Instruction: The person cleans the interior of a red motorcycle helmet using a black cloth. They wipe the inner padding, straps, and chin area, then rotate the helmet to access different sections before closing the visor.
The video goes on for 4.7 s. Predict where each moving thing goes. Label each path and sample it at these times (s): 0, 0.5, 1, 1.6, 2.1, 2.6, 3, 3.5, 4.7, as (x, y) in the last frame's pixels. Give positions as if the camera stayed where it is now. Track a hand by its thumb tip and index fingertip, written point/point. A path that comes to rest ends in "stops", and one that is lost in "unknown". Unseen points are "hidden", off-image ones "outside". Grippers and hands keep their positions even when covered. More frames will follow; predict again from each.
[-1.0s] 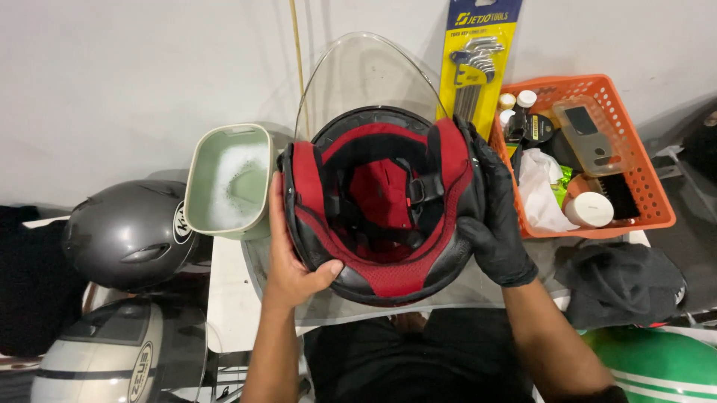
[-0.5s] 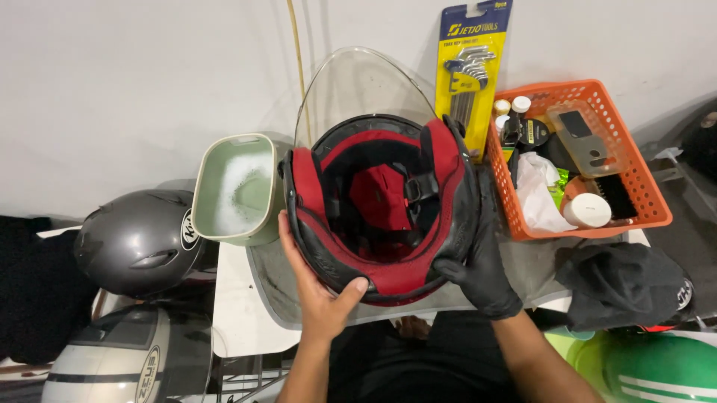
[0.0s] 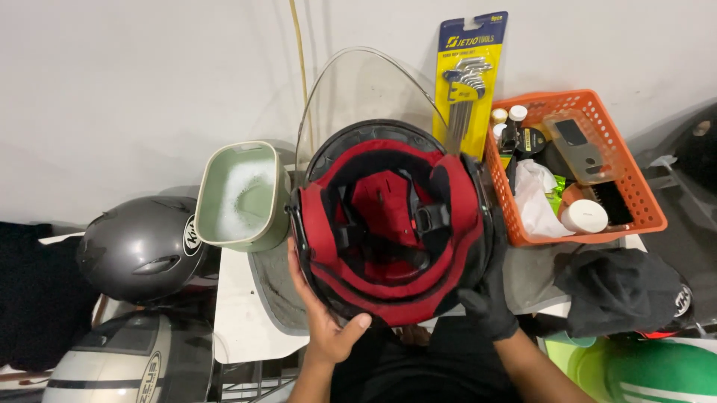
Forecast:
red motorcycle helmet with clear visor: (389, 221) (400, 240) (399, 218) (382, 173) (379, 203) (387, 224) (383, 214) (376, 171) (382, 159)
left hand: (365, 314)/(288, 251) (307, 304)/(284, 283) (306, 281)/(305, 227) (293, 183)/(303, 158) (300, 233)/(295, 200) (372, 289)/(296, 231) (317, 254)/(293, 206) (332, 200)/(291, 171) (341, 181)/(297, 156)
right hand: (456, 292)/(499, 221) (467, 272)/(499, 224) (489, 240)/(501, 211) (447, 146)/(448, 130) (451, 154)/(433, 133) (472, 230)/(477, 201) (448, 321)/(452, 318) (361, 235)/(370, 225) (359, 313)/(362, 278)

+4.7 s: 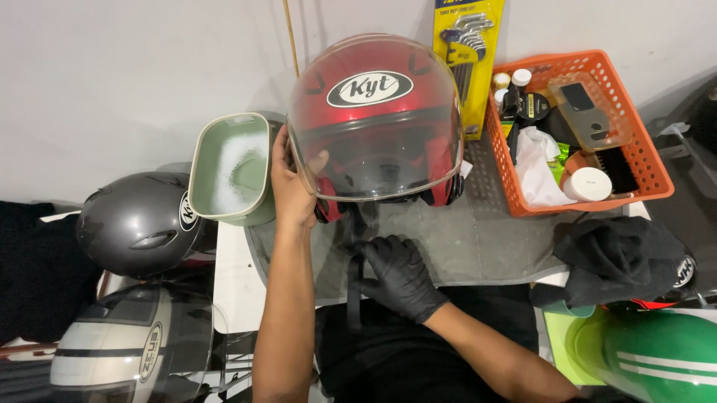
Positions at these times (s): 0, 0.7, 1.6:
red motorcycle helmet with clear visor: (376, 125) (371, 145) (376, 196)
left hand: (333, 147)/(288, 124) (333, 174)/(286, 144) (337, 221)/(285, 182)
right hand: (356, 284)/(359, 250) (375, 265)/(382, 259) (459, 226)/(473, 170)

